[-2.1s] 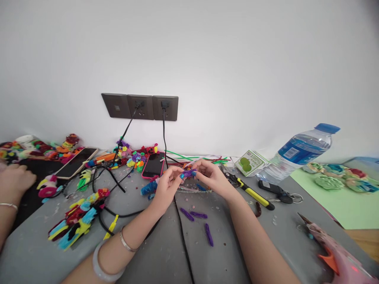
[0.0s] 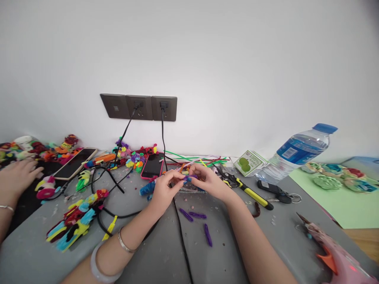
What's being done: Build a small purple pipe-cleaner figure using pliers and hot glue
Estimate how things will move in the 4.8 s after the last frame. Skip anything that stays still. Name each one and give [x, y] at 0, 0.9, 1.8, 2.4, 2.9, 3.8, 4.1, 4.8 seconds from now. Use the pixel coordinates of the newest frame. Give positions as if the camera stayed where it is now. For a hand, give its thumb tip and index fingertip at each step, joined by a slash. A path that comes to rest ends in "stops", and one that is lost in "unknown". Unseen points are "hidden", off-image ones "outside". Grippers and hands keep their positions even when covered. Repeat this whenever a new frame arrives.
purple pipe-cleaner figure: [187, 179] [186, 172] [187, 174] [186, 171] [186, 173] [185, 176] [185, 177] [186, 173]
left hand: [184, 181]/[184, 180] [183, 177]/[181, 174] [183, 177]/[181, 174] [184, 178]/[181, 171] [183, 178]/[180, 171] [182, 179]/[184, 174] stops
right hand: [187, 179]/[192, 178] [190, 174]/[188, 170] [191, 174]/[190, 173] [192, 173]/[189, 170] [190, 175]/[189, 172] [189, 176]/[188, 175] [189, 177]/[188, 175] [190, 175]/[188, 172]

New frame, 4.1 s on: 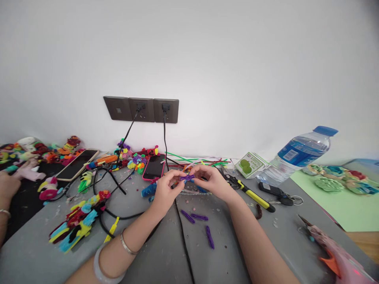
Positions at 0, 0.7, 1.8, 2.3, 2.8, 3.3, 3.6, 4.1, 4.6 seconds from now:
pink hot glue gun: [340, 260] [340, 260] [340, 260] [332, 240] [322, 219] [232, 170] [229, 175] [219, 179] [218, 180]

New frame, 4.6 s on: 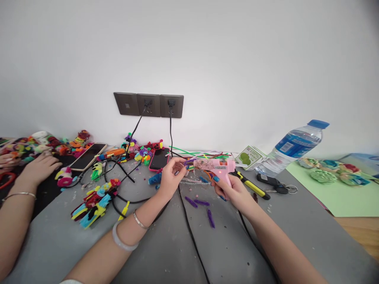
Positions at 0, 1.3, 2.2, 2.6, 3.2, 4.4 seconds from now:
pink hot glue gun: [219, 168] [224, 166] [230, 163] [225, 167] [221, 169] [225, 166]
right hand: [213, 176]/[215, 187] [216, 174]/[226, 191] [223, 169]/[218, 177] [217, 176]/[228, 195] [214, 178]/[225, 194] [218, 174]/[229, 189]

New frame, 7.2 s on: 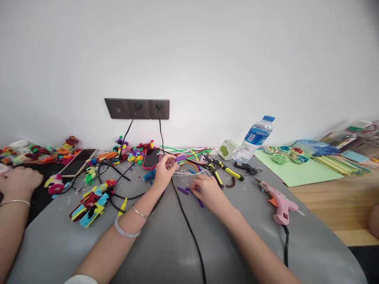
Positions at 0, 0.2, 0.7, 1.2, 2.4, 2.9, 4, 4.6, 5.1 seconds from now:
purple pipe-cleaner figure: [181, 158] [181, 158] [182, 158] [184, 161] [186, 163] [186, 163] stops
short folded purple pipe cleaner: [188, 189] [189, 186] [193, 183] [190, 156] [189, 158] [188, 160] [187, 163] hidden hidden
right hand: [195, 188]/[193, 192] [196, 186]/[194, 189] [199, 180]/[197, 183] [191, 155]/[192, 157] [190, 159]/[192, 162] [189, 159]/[191, 162] [187, 161]/[190, 161] [191, 153]/[188, 155] [190, 159]/[187, 157]

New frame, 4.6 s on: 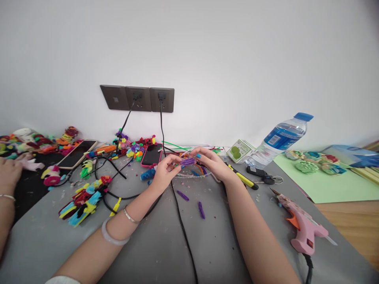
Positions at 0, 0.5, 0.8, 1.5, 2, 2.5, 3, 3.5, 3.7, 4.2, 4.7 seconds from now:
right hand: [195, 155]/[191, 156] [193, 161]/[190, 158] [191, 162]/[191, 159] [190, 163]/[190, 160] [189, 163]/[185, 161] [188, 164]/[185, 162] [186, 162]/[186, 162] [191, 161]/[187, 160] [192, 161]/[187, 161] [190, 165]/[188, 160] [190, 166]/[191, 161]

